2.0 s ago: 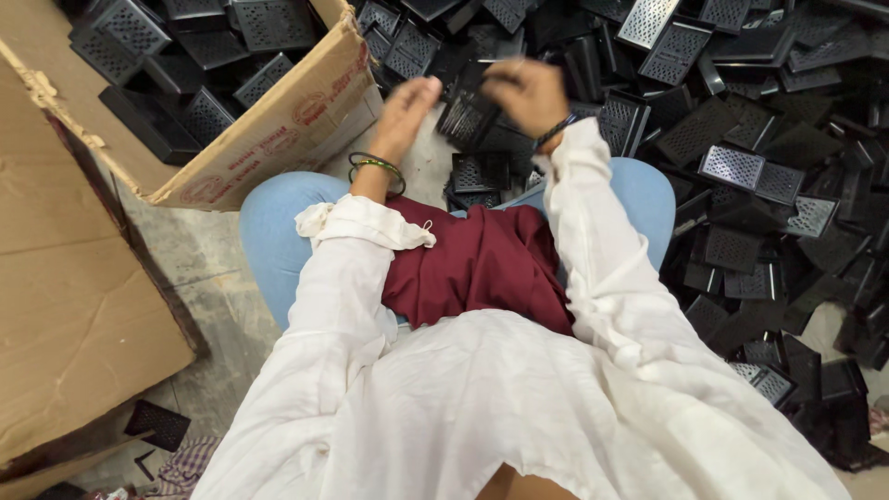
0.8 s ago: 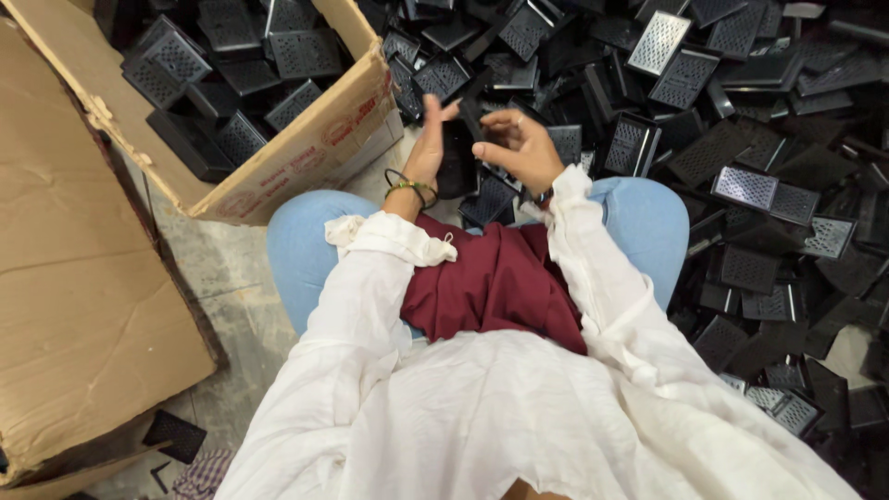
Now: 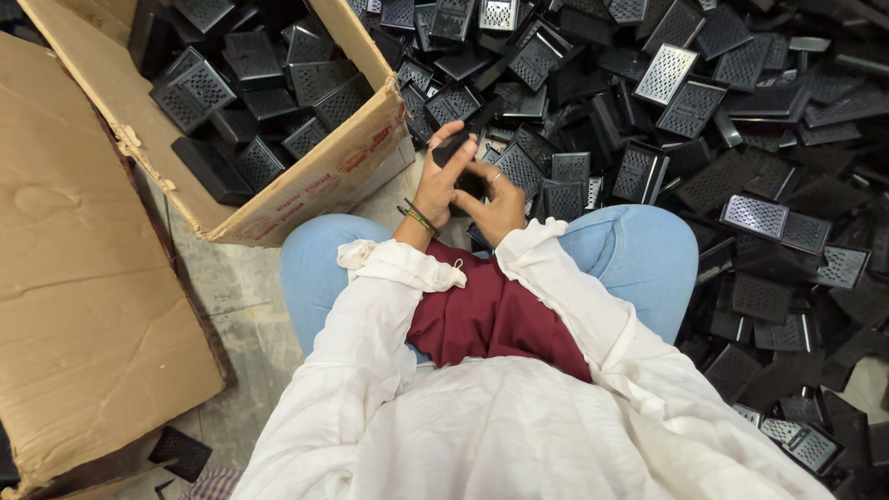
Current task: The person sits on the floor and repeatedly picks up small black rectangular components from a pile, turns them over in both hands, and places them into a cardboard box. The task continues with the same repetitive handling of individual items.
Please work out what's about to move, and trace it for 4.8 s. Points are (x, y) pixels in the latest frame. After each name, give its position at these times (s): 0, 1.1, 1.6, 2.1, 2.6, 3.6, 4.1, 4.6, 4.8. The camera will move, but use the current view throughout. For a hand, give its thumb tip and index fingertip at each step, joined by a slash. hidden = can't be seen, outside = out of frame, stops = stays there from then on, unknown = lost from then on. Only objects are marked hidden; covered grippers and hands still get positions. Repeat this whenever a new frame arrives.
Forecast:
black perforated plastic tray: (506, 219) (506, 219) (459, 189) (447, 191) (455, 209) (449, 180) stops
black perforated plastic lid: hidden hidden (520, 171) (516, 158) (488, 154) (457, 168) stops
right hand: (453, 194)/(465, 162) (490, 193)/(494, 179) (454, 194)/(454, 191) (498, 191)/(513, 164) (507, 155)/(510, 152) (456, 201)/(462, 169) stops

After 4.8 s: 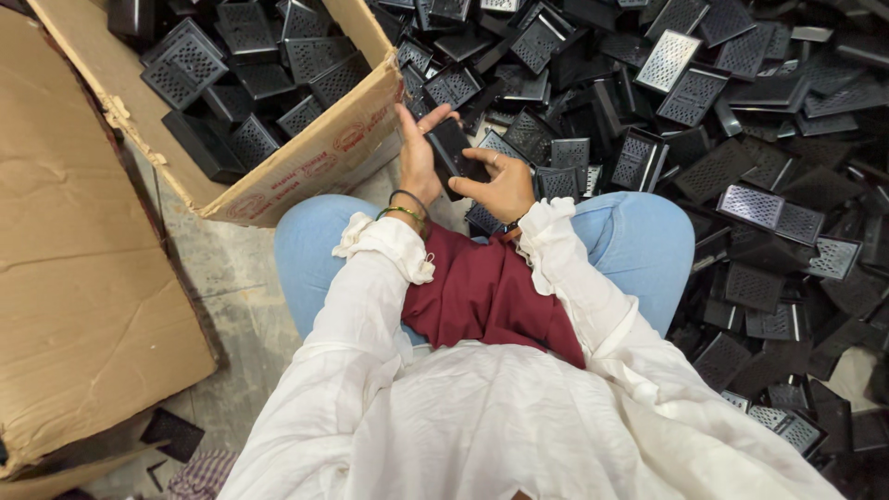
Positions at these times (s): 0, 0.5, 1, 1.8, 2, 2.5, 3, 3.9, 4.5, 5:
black perforated plastic tray: (450, 160) (446, 141) (424, 69) hidden hidden hidden hidden hidden hidden hidden
black perforated plastic lid: (458, 151) (452, 145) (430, 68) hidden hidden hidden hidden hidden hidden hidden
black perforated plastic tray: hidden hidden (494, 155) (446, 125) (445, 138) (459, 160) (458, 164) (464, 144) (461, 140) (455, 134)
black perforated plastic lid: hidden hidden hidden hidden hidden (563, 24) (575, 59) (473, 129) (468, 132) (460, 137)
left hand: (395, 108)/(449, 107) (453, 120)/(450, 97) (429, 71)/(421, 71) (448, 103)/(445, 104) (438, 112)/(426, 105) (449, 118)/(447, 118) (453, 122)/(455, 124) (460, 104)/(480, 109) (416, 92)/(468, 90) (456, 105)/(458, 77)
right hand: (455, 184)/(463, 153) (476, 168)/(475, 147) (494, 141)/(496, 128) (461, 133)/(457, 122) (465, 55)/(470, 45) (517, 63)/(516, 45) (565, 51)/(587, 39) (470, 154)/(488, 125) (460, 163)/(476, 136) (485, 151)/(483, 134)

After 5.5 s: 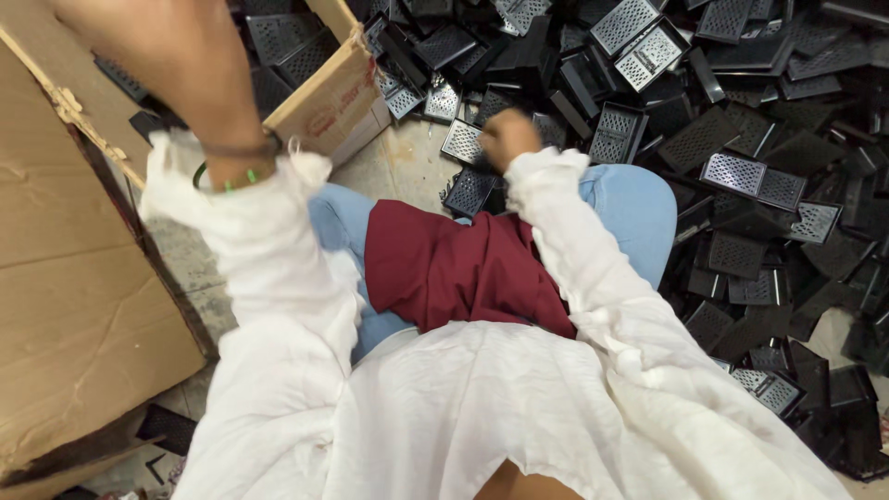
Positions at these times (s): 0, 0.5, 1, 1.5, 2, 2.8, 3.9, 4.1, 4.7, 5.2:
black perforated plastic tray: (442, 101) (442, 101) (445, 100) (451, 86) (407, 117) (433, 123) (489, 100) hidden hidden hidden
black perforated plastic lid: hidden (513, 142) (514, 139) (522, 114) (450, 119) (440, 120) (492, 100) hidden hidden hidden
black perforated plastic tray: hidden hidden hidden hidden hidden hidden hidden (497, 115) (403, 104) (417, 126)
black perforated plastic lid: hidden hidden hidden hidden hidden hidden hidden hidden (469, 51) (444, 31)
left hand: outside (435, 112)/(436, 100) (468, 119)/(437, 88) (466, 104)/(432, 75) (357, 91)/(402, 71) (413, 87)/(422, 75) (468, 139)/(464, 113) (324, 25)/(339, 20) (427, 92)/(406, 87) (420, 96)/(424, 94)
right hand: (477, 135)/(483, 125) (512, 138)/(510, 108) (509, 133)/(516, 134) (510, 140)/(535, 103) (441, 156)/(451, 117) (456, 133)/(449, 112) (527, 82)/(525, 64) (484, 79)/(499, 59) (413, 132)/(411, 112) (450, 28)/(447, 11)

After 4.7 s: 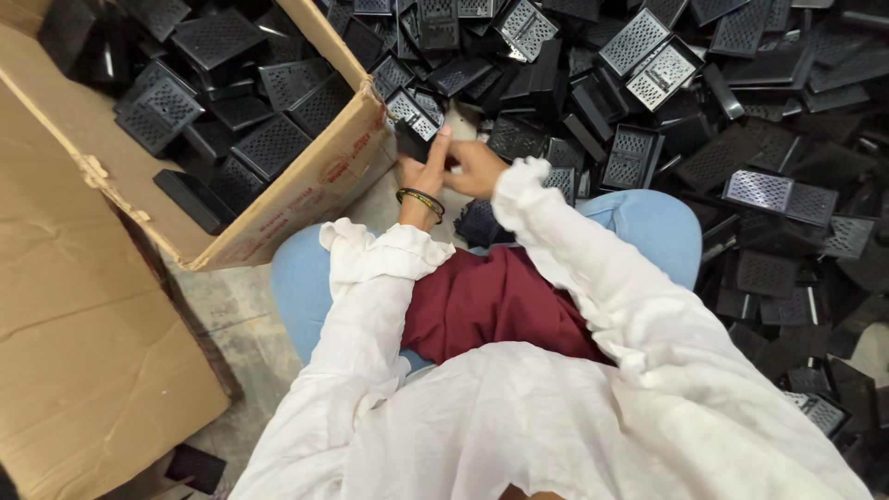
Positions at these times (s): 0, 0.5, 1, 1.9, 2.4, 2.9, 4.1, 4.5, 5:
black perforated plastic tray: (417, 143) (431, 161) (445, 182) (457, 174) (450, 169) hidden hidden hidden hidden
black perforated plastic lid: (481, 86) (454, 68) (457, 169) (464, 169) (455, 171) hidden hidden hidden hidden
black perforated plastic case: (479, 222) (479, 222) (479, 222) (479, 222) (479, 222) (476, 232) (454, 186) (456, 173) (462, 175)
left hand: (440, 129)/(418, 124) (433, 132)/(436, 129) (445, 143)/(454, 133) (434, 139)/(451, 120) (446, 140)/(450, 111) unknown
right hand: (428, 172)/(425, 152) (461, 65)/(457, 50) (461, 203)/(470, 167) (452, 199)/(463, 159) (483, 174)/(486, 149) (484, 238)/(458, 216) (453, 199)/(466, 171) (455, 195)/(464, 163) (459, 195)/(468, 163)

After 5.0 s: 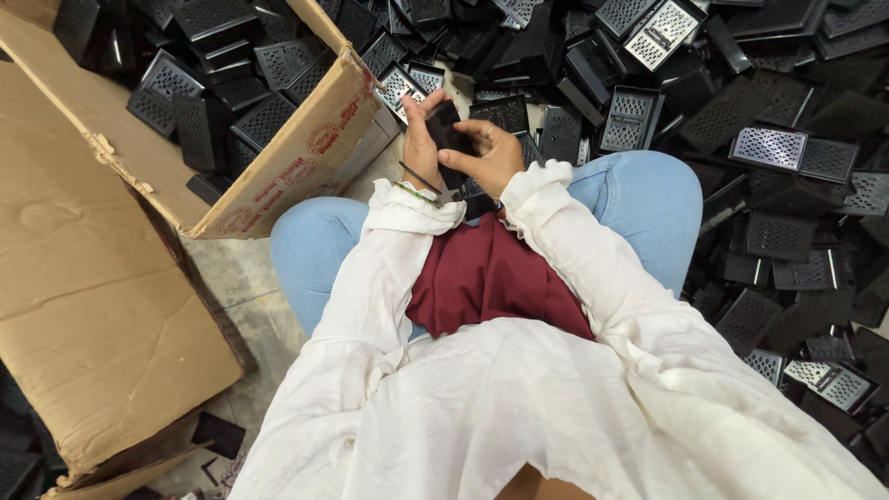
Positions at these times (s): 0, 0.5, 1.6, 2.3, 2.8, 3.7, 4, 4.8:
black perforated plastic case: hidden hidden (473, 198) (475, 159) (440, 137) (442, 127) (426, 120) (440, 96)
left hand: (400, 103)/(440, 91) (446, 124)/(437, 94) unknown
right hand: (445, 158)/(454, 127) (442, 165)/(447, 133) (492, 216)/(484, 191) (570, 187)/(593, 146) (437, 148)/(447, 103) (432, 143)/(444, 107) (459, 125)/(454, 106) (477, 117)/(464, 103)

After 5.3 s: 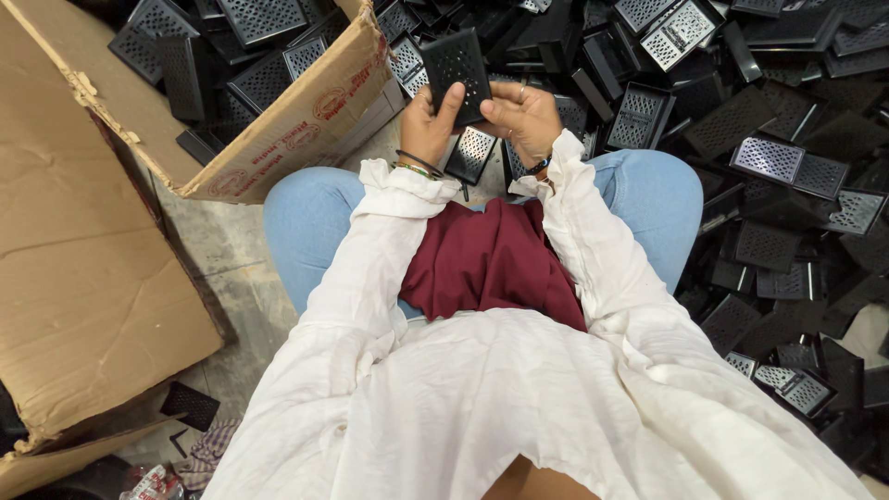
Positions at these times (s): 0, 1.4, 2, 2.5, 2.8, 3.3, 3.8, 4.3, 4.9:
black perforated plastic case: (457, 78) (440, 98) (445, 108) (440, 116) (453, 110) (460, 117) (465, 118) hidden hidden
black perforated plastic tray: hidden hidden hidden (411, 65) (411, 65) (411, 65) (411, 65) (411, 65) (434, 67)
black perforated plastic lid: (471, 154) (471, 154) (471, 154) (471, 154) (471, 154) (471, 154) (471, 154) (463, 168) (544, 84)
left hand: (455, 90)/(456, 85) (382, 66)/(431, 52) (396, 66)/(437, 62) (394, 68)/(434, 79) (428, 67)/(443, 81) (454, 80)/(447, 95) (445, 72)/(439, 100) outside (450, 72)/(448, 63)
right hand: (484, 107)/(478, 87) (456, 129)/(467, 92) (441, 139)/(454, 100) (446, 154)/(458, 110) (458, 141)/(471, 112) (468, 129)/(478, 115) (488, 116)/(481, 117) (465, 159)/(441, 149) (526, 100)/(545, 64)

